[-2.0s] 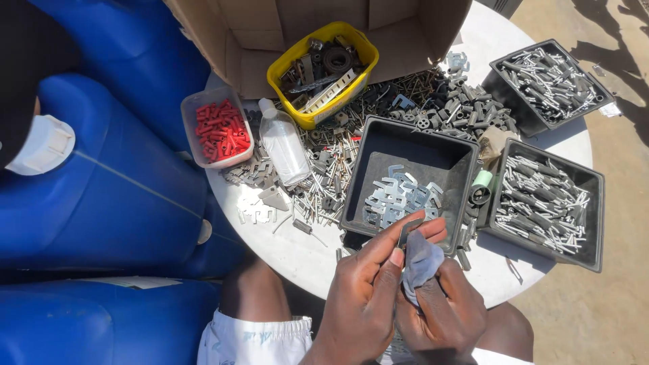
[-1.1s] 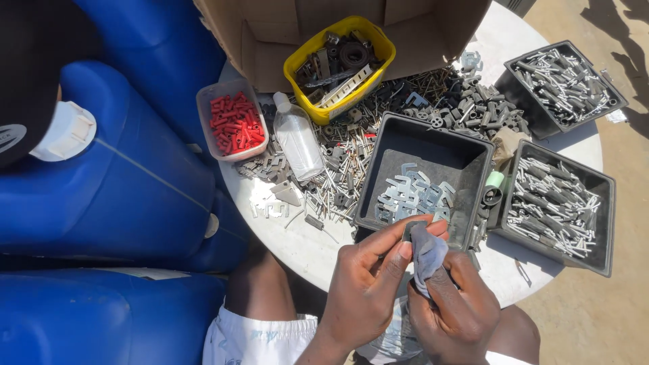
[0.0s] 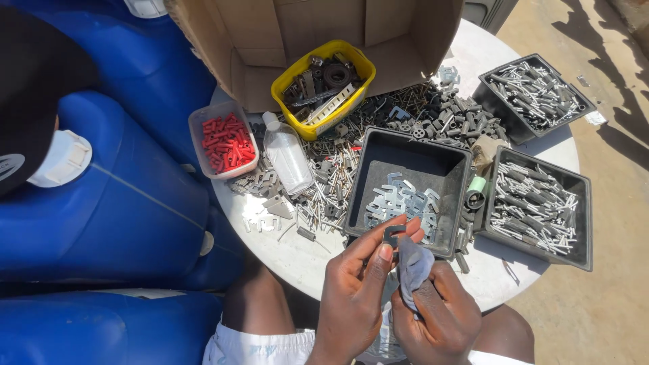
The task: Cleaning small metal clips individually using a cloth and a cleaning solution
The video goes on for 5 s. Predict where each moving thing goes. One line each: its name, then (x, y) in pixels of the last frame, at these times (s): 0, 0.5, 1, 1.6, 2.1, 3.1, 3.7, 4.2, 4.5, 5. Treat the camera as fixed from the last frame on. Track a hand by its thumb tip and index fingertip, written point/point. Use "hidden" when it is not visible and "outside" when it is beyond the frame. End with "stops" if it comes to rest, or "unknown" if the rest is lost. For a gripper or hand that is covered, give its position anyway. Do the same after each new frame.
blue-grey cloth: (414, 268) (384, 268) (403, 273) (433, 293) (404, 258) (382, 281) (402, 260) (399, 266) (405, 262) (405, 262)
flat notched metal clip: (392, 234) (365, 224) (377, 246) (420, 248) (387, 237) (385, 236) (383, 240) (379, 249) (382, 239) (382, 244)
left hand: (390, 247)/(409, 219) (359, 234)/(377, 219) (373, 243)/(383, 216) (408, 247)/(424, 240) (383, 244)/(399, 230) (371, 238)/(382, 225) (377, 244)/(390, 229) (372, 248)/(383, 233) (366, 248)/(380, 233) (373, 250)/(384, 234)
right hand: (411, 273)/(405, 267) (387, 277)/(375, 273) (395, 273)/(397, 279) (427, 254)/(426, 252) (407, 270)/(397, 264) (389, 293)/(387, 292) (400, 271)/(389, 266) (398, 269)/(390, 266) (403, 271)/(394, 271) (401, 270)/(395, 264)

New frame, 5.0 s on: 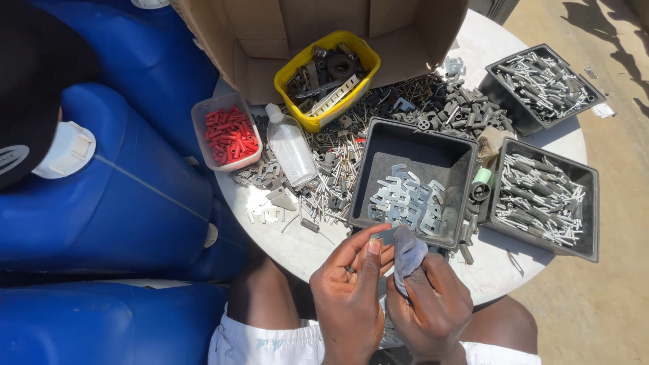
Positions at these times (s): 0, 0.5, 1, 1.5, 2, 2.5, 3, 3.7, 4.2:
blue-grey cloth: (409, 254) (466, 272) (489, 266) (470, 257) (477, 256) (471, 256) (475, 258) (408, 251) (403, 246)
flat notched metal clip: (385, 236) (382, 219) hidden hidden hidden hidden hidden hidden hidden
flat notched metal clip: hidden hidden hidden hidden (263, 198) (267, 195) (256, 184) (411, 215) (410, 213)
left hand: (376, 242)/(387, 226) (373, 217)/(377, 213) (367, 203)/(380, 180) (282, 211)/(263, 201) (275, 207)/(257, 193) (272, 203)/(259, 195) (254, 183)/(256, 189) (398, 233)/(419, 215) (398, 236)/(417, 216)
right hand: (404, 262)/(398, 257) (456, 281)/(449, 290) (471, 271)/(466, 250) (451, 262)/(447, 260) (458, 267)/(454, 237) (455, 261)/(448, 250) (459, 264)/(451, 272) (408, 257)/(401, 254) (410, 254)/(402, 250)

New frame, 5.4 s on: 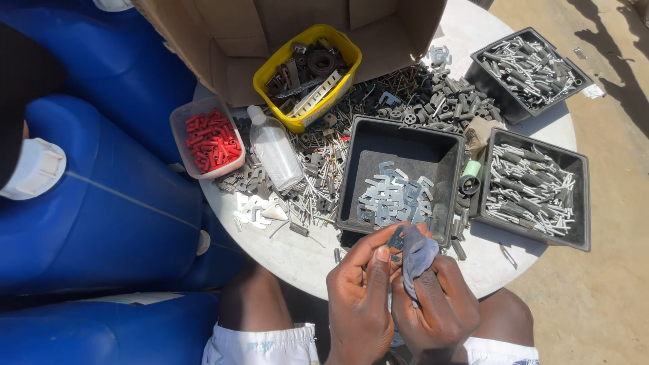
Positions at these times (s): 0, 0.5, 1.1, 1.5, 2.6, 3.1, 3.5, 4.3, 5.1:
blue-grey cloth: (417, 257) (418, 261) (406, 261) (397, 262) (398, 262) (425, 261) (447, 261) (400, 249) (389, 262)
flat notched metal clip: (396, 238) (391, 241) (391, 239) (394, 224) (391, 228) (406, 239) (399, 236) (383, 229) (393, 231)
left hand: (385, 248)/(404, 226) (379, 250)/(400, 227) (377, 250)/(401, 225) (366, 252)/(389, 212) (371, 236)/(392, 216) (384, 245)/(405, 221) (389, 242)/(406, 224) (374, 248)/(396, 224) (363, 249)/(394, 221)
right hand: (407, 260)/(403, 262) (415, 265)/(405, 255) (395, 262)/(383, 257) (387, 268)/(381, 277) (392, 268)/(397, 270) (408, 258)/(414, 264) (426, 257)/(426, 247) (403, 261)/(394, 254) (397, 273)/(380, 269)

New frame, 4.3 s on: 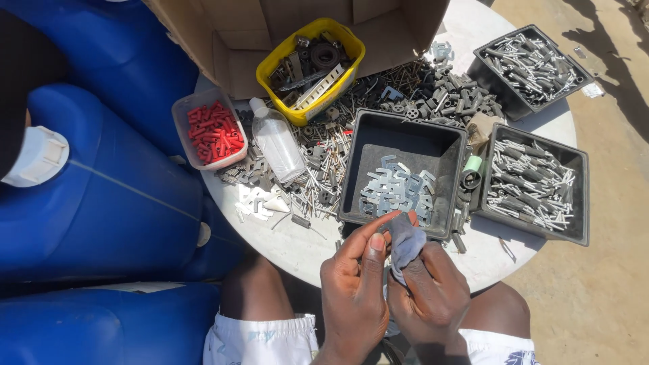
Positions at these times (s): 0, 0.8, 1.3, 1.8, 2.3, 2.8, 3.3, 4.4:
blue-grey cloth: (406, 245) (394, 257) (400, 250) (402, 259) (406, 250) (386, 260) (462, 273) (452, 258)
flat notched metal clip: (389, 224) (400, 225) (382, 233) (376, 231) (385, 229) (391, 230) hidden hidden
left hand: (380, 242)/(402, 220) (370, 242)/(400, 217) (376, 239)/(393, 221) (363, 237)/(382, 222) (371, 237)/(390, 219) (371, 228)/(395, 220) (407, 191)/(405, 185) (268, 208)/(257, 197)
right hand: (408, 257)/(399, 249) (402, 268)/(385, 264) (400, 257)/(391, 252) (407, 266)/(401, 280) (404, 264)/(394, 266) (386, 270)/(382, 270) (456, 283)/(453, 282) (440, 265)/(436, 285)

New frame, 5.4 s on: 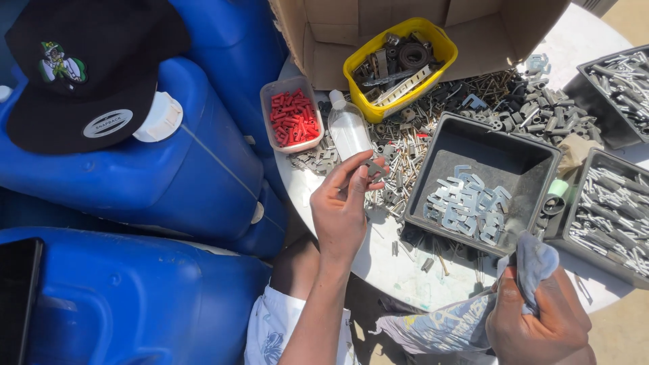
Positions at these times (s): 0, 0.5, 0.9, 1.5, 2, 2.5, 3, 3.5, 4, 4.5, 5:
blue-grey cloth: (533, 266) (473, 241) (471, 245) (454, 249) (447, 253) (443, 258) (471, 250) (463, 260) (465, 261) (463, 276) (498, 278)
flat notched metal clip: (373, 168) (474, 214) (470, 220) (472, 222) (466, 225) (456, 227) (456, 224) (459, 230) (454, 227) (448, 229) (481, 254)
left hand: (368, 169)/(375, 155) (462, 224)/(476, 210) (459, 229)/(475, 212) (442, 237)/(472, 210) (440, 233)/(466, 210) (434, 222)/(455, 210) (443, 227)/(455, 218) (443, 228)/(454, 220) (439, 225)/(452, 217) (431, 223)/(442, 217) (478, 235)/(491, 238)
right hand: (515, 271)/(514, 250) (469, 254)/(463, 248) (462, 250)/(455, 257) (461, 265)/(450, 266) (453, 264)/(443, 260) (451, 273)/(437, 262) (468, 263)/(457, 264) (468, 268)/(456, 260) (470, 272)/(456, 276) (470, 293)/(461, 291) (479, 277)/(484, 265)

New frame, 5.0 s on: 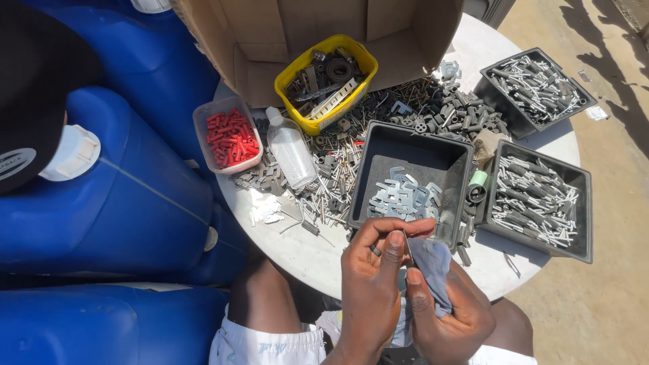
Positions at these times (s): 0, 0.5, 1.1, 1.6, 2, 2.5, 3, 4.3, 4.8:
blue-grey cloth: (430, 266) (418, 258) (409, 252) (399, 256) (398, 252) (389, 263) (398, 258) (439, 267) (440, 275)
flat notched metal clip: (408, 246) (416, 223) (410, 222) (402, 221) (400, 216) (390, 219) (389, 221) (379, 221) (389, 226)
left hand: (401, 229)/(415, 231) (405, 238)/(412, 222) (392, 237)/(409, 216) (387, 242)/(406, 210) (384, 249)/(402, 208) (371, 224)/(387, 209) (376, 228)/(394, 213) (365, 227)/(377, 212) (373, 231)/(389, 216)
right hand: (414, 268)/(418, 256) (405, 259)/(408, 246) (402, 256)/(398, 257) (397, 259)/(391, 267) (404, 267)/(391, 268) (389, 273)/(384, 276) (399, 259)/(390, 262) (436, 269)/(430, 244) (457, 261)/(438, 242)

